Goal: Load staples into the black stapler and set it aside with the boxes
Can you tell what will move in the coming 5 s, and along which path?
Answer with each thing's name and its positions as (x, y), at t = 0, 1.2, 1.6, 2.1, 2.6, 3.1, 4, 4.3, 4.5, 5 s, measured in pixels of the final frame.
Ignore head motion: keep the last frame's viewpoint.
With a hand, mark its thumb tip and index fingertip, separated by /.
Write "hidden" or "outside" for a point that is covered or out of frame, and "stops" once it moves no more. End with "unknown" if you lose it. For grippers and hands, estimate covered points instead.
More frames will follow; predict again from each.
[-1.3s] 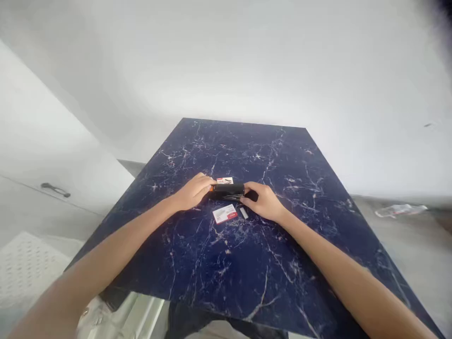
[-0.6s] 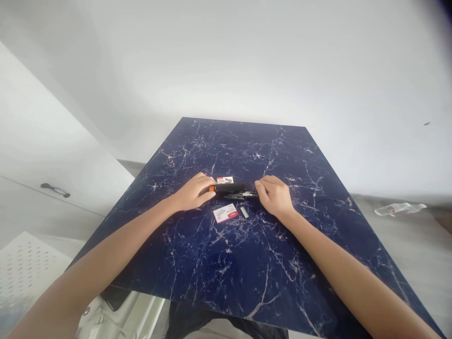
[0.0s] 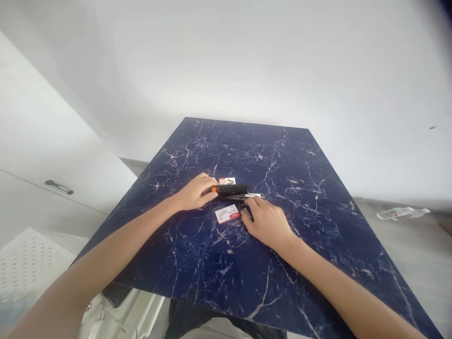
silver strip of staples: hidden (247, 204) (248, 204) (258, 195) (255, 198) stops
right hand: (246, 210)/(247, 209) (251, 207)/(249, 210) (250, 208)/(254, 209) (260, 198)/(260, 197) (258, 202)/(256, 202) stops

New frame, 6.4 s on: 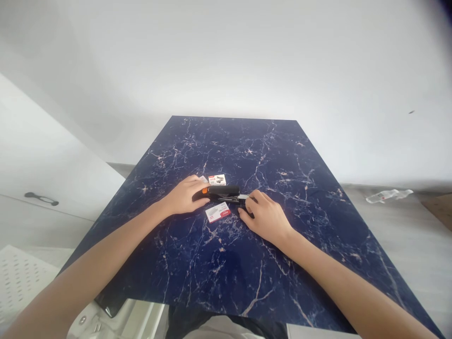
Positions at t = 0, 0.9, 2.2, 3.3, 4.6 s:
black stapler with orange button: (222, 192) (221, 192) (234, 191) (234, 197) (234, 197)
left hand: (207, 199)/(211, 188) (208, 197)/(211, 188) (213, 221)/(231, 203) (218, 221)/(225, 200) (215, 216)/(222, 209)
right hand: (242, 208)/(249, 212) (226, 227)/(238, 224) (238, 212)/(238, 184) (237, 220)/(233, 188) (236, 220)/(233, 189)

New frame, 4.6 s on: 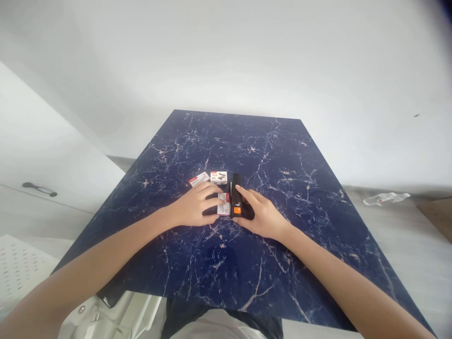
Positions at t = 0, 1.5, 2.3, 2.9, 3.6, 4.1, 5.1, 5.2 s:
red and white staple box: (199, 179) (223, 202) (223, 202) (221, 200) (223, 204) stops
left hand: (217, 212)/(223, 206) (223, 215)/(224, 192) (217, 190)/(223, 180) (212, 190)/(227, 183) (216, 207)/(232, 190) (216, 219)/(227, 180) (220, 219)/(228, 186) (220, 219)/(229, 183)

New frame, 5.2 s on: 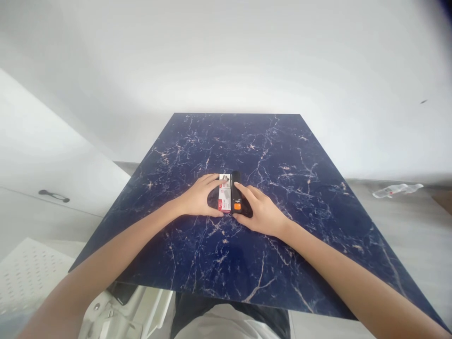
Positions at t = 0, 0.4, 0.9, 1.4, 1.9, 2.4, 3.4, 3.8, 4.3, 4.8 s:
black stapler with orange button: (237, 191) (260, 178) (331, 163) (335, 165) stops
red and white staple box: (225, 200) (248, 184) (317, 171) stops
white box with stapler picture: (225, 180) (245, 168) (314, 158) stops
left hand: (221, 215)/(228, 180) (245, 199)/(249, 164) (323, 187)/(317, 151) (271, 181)/(271, 179) (249, 202)/(243, 206) stops
right hand: (237, 212)/(234, 184) (256, 192)/(258, 165) (329, 169)/(332, 157) (281, 170)/(280, 173) (243, 184)/(251, 195) stops

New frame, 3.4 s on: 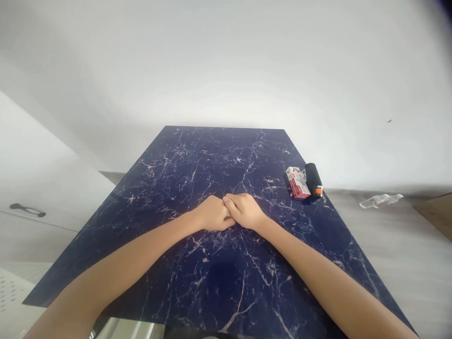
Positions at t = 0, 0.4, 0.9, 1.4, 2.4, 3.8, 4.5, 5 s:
black stapler with orange button: (314, 181) (314, 181) (314, 181) (314, 181) (314, 181) (312, 180) (166, 182) (159, 181)
red and white staple box: (300, 188) (300, 188) (300, 188) (300, 188) (300, 188) (298, 187) (154, 189) (147, 189)
white box with stapler picture: (294, 173) (294, 173) (294, 173) (294, 173) (294, 173) (292, 173) (159, 173) (149, 175)
left hand: (233, 218)/(228, 221) (233, 218)/(228, 221) (233, 218)/(228, 220) (233, 218)/(228, 220) (234, 218)/(230, 220) (231, 211)/(214, 218) (151, 176)/(156, 166) (157, 190)/(154, 165)
right hand: (226, 199)/(234, 210) (226, 199)/(235, 210) (226, 199)/(233, 210) (226, 199)/(234, 210) (226, 198)/(234, 209) (303, 174)/(308, 164) (160, 174)/(172, 166) (167, 163)/(165, 171)

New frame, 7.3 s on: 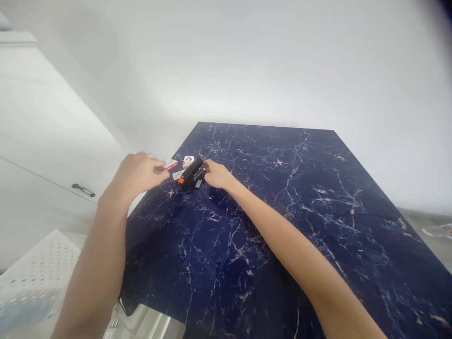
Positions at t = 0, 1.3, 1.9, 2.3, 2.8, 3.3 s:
red and white staple box: (166, 166) (203, 184) (206, 180) stops
left hand: (168, 172)/(166, 173) (193, 170)/(197, 164) (233, 200)/(235, 201) (286, 191)/(285, 182) (292, 191)/(288, 182) (288, 189)/(285, 177)
right hand: (205, 178)/(201, 166) (204, 176)/(207, 180) (239, 190)/(231, 191) (243, 196)/(236, 184) (245, 194)/(237, 187) (244, 194)/(238, 181)

